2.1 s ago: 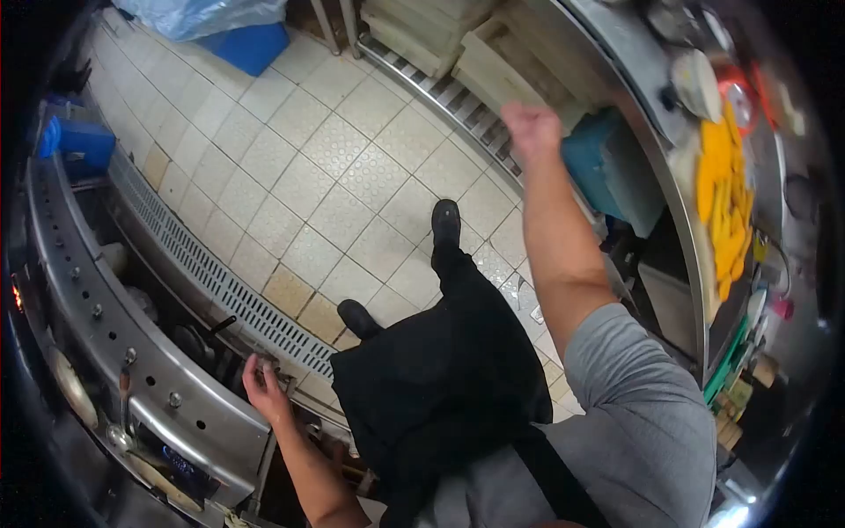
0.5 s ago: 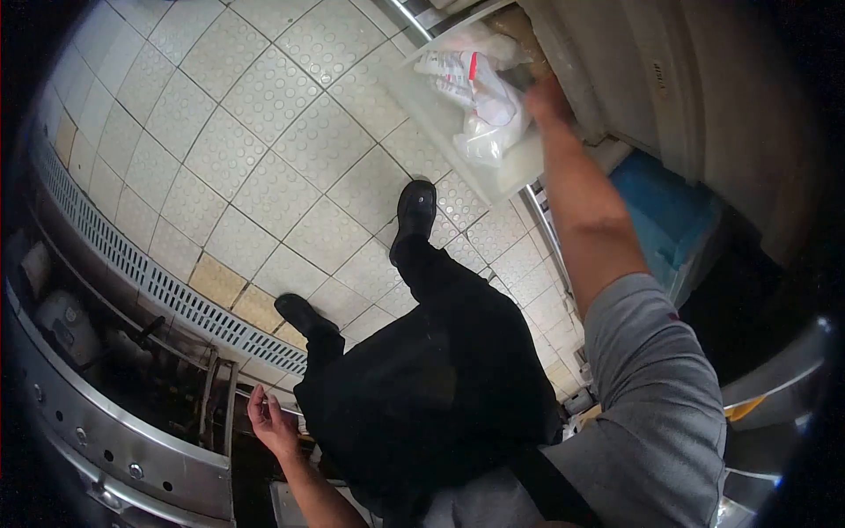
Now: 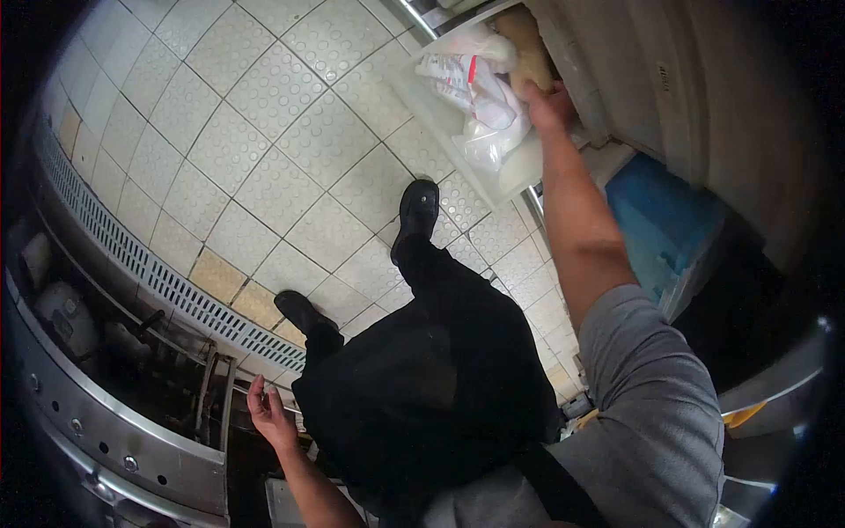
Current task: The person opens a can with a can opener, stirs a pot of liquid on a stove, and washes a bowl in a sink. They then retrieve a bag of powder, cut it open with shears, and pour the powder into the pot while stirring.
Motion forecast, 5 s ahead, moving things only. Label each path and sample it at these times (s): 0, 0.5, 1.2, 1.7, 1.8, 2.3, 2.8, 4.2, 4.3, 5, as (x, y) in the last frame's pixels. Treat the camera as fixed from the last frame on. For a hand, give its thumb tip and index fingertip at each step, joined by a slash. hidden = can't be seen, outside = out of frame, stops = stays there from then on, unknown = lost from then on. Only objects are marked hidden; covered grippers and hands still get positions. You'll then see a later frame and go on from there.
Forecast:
plastic bag of tan powder: (526, 55) (493, 282) outside outside outside outside outside outside stops
small steel bowl: hidden hidden outside outside outside outside outside (418, 527) stops
left hand: (271, 391)/(262, 380) (320, 425)/(285, 403) outside outside outside outside outside outside outside outside
right hand: (518, 86)/(541, 84) (521, 314)/(548, 295) outside outside outside outside outside outside stops

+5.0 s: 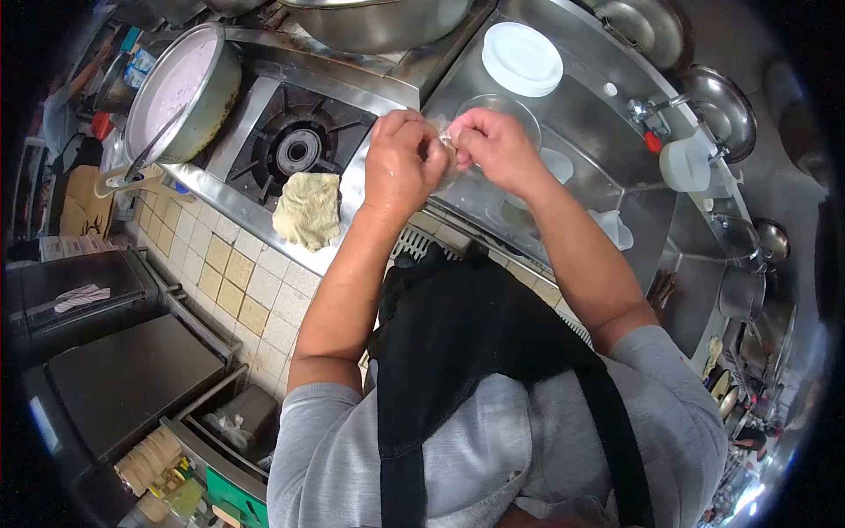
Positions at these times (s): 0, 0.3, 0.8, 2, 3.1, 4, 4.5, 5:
plastic bag of tan powder: (441, 158) (444, 161) (447, 163) (303, 425) outside outside stops
black-handled knife: (254, 515) (254, 515) (254, 515) (254, 515) (254, 515) outside stops
left hand: (433, 141)/(431, 133) (429, 141)/(428, 134) (442, 136)/(439, 131) (286, 443)/(280, 445) outside stops
right hand: (457, 132)/(452, 135) (458, 133)/(449, 127) (455, 136)/(458, 129) (320, 415)/(269, 402) (249, 512)/(243, 509) outside stops

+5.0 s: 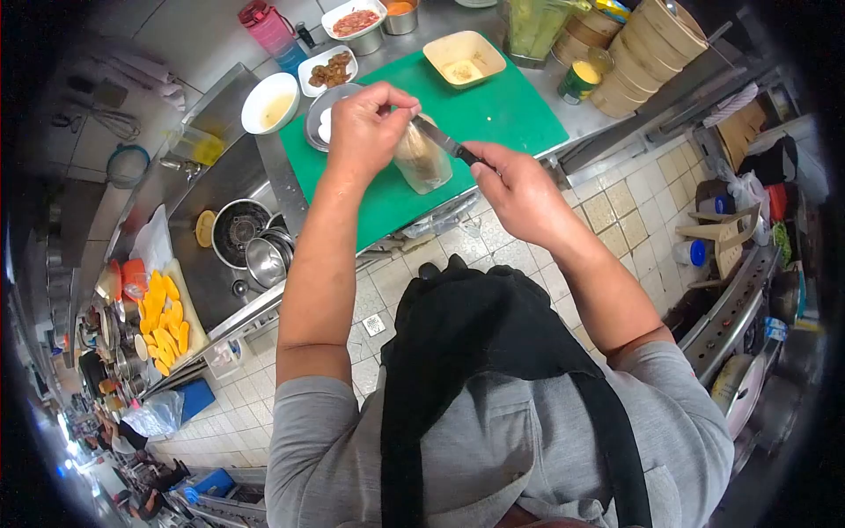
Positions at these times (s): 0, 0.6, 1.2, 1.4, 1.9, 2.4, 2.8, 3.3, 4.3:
plastic bag of tan powder: (422, 157) (359, 176) (374, 164) (394, 170) (486, 181) (678, 209) (723, 190) (765, 206) (784, 295)
black-handled knife: (446, 143) (454, 115) (472, 130) (472, 130) (472, 130) hidden hidden hidden hidden
left hand: (410, 109)/(410, 107) (347, 146)/(343, 146) (356, 166)/(333, 147) (388, 172)/(345, 137) (487, 175)/(463, 124) (680, 203)/(684, 170) (726, 187)/(729, 166) (767, 205)/(770, 191) (782, 296)/(787, 299)
right hand: (480, 169)/(469, 153) (479, 145)/(475, 122) (450, 206)/(448, 168) (513, 218)/(518, 188) (583, 359)/(587, 363) (659, 330)/(655, 334) (712, 291)/(708, 296) (751, 293)/(747, 296) (760, 299)/(756, 306)

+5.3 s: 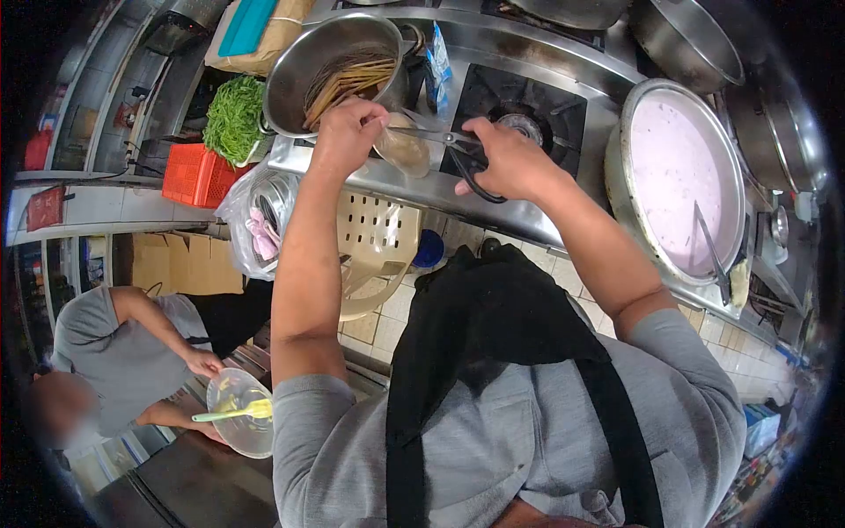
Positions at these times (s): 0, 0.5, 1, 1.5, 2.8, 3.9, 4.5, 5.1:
black-handled kitchen shears: (449, 139) (442, 137) (435, 131) (436, 124) (453, 146) stops
long metal ladle: (710, 248) (710, 248) (710, 248) (710, 248) (710, 248) (710, 248) (708, 223) (722, 304)
left hand: (384, 120)/(381, 115) (388, 116)/(387, 112) (397, 116)/(396, 111) (398, 107)/(395, 106) (400, 151)/(370, 134) (386, 196)/(381, 200) (416, 300)/(413, 286) (420, 347)/(417, 344)
right hand: (465, 190)/(473, 127) (462, 177)/(465, 120) (456, 168)/(458, 117) (471, 145)/(461, 114) (438, 122)/(442, 120) (708, 213)/(716, 211) (710, 248)/(710, 252) (735, 341)/(734, 320)

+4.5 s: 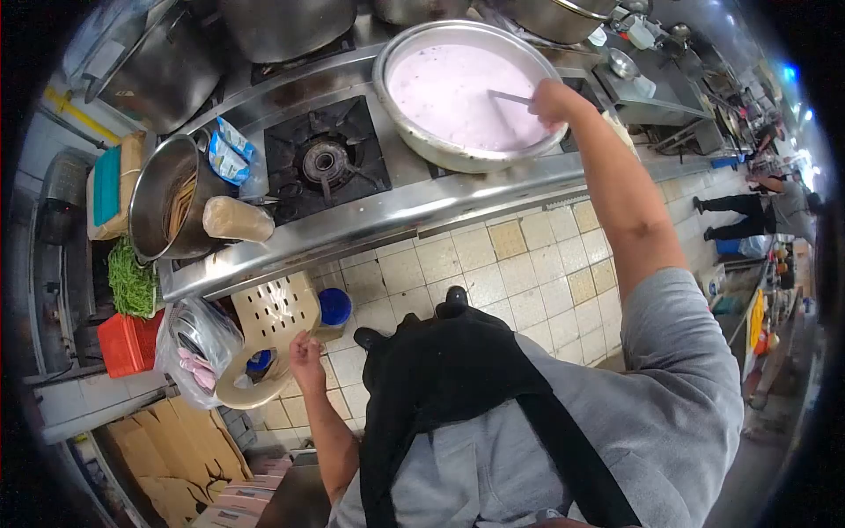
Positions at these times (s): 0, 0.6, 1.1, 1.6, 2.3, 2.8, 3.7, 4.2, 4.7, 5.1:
long metal ladle: (512, 99) (577, 130) (512, 76) (575, 111) (507, 60) (547, 119) (545, 108) (556, 65) (498, 92) (562, 74)
left hand: (314, 341)/(306, 331) (364, 386)/(361, 385) (343, 364)/(340, 362) (382, 376)/(381, 372) (372, 362)/(370, 362) (380, 373)/(378, 373) (395, 381)/(393, 380) (369, 356)/(367, 356) (390, 380)/(388, 380) (369, 366)/(369, 365)
right hand: (531, 116)/(537, 120) (611, 154)/(592, 141) (535, 104)/(528, 97) (590, 135)/(582, 135) (518, 81)/(512, 71) (586, 140)/(566, 127) (544, 126)/(549, 137) (575, 97)/(569, 97) (520, 106)/(503, 100) (603, 88)/(585, 77)

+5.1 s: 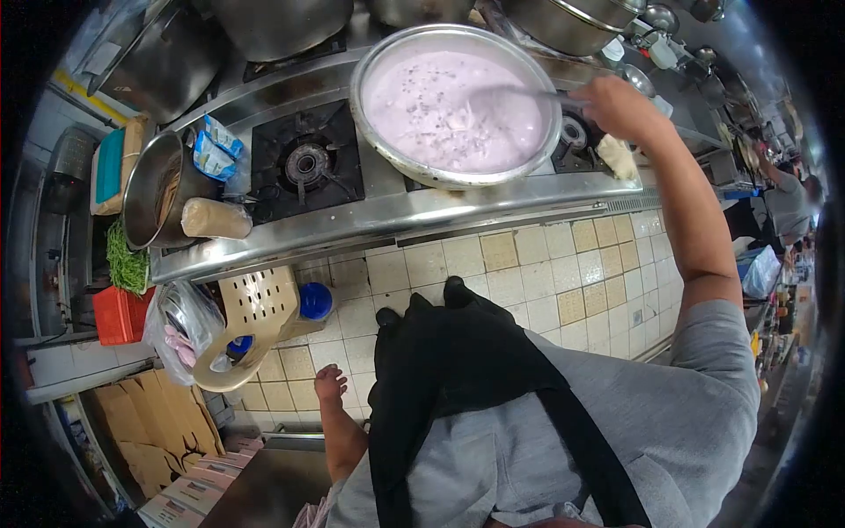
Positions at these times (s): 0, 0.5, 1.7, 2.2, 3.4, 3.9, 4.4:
long metal ladle: (531, 94) (562, 126) (483, 120) (506, 116) (539, 88) (493, 137) (506, 113)
left hand: (334, 367)/(335, 366) (348, 375)/(348, 374) (345, 368)/(345, 368) (344, 364)/(343, 364) (338, 357)/(337, 358) (351, 378)/(351, 375) (337, 360)/(337, 359)
right hand: (594, 110)/(575, 96) (588, 135)/(588, 134) (496, 135)/(494, 137) (572, 160)/(558, 150) (590, 124)/(577, 106) (505, 150)/(498, 147) (568, 150)/(553, 138)

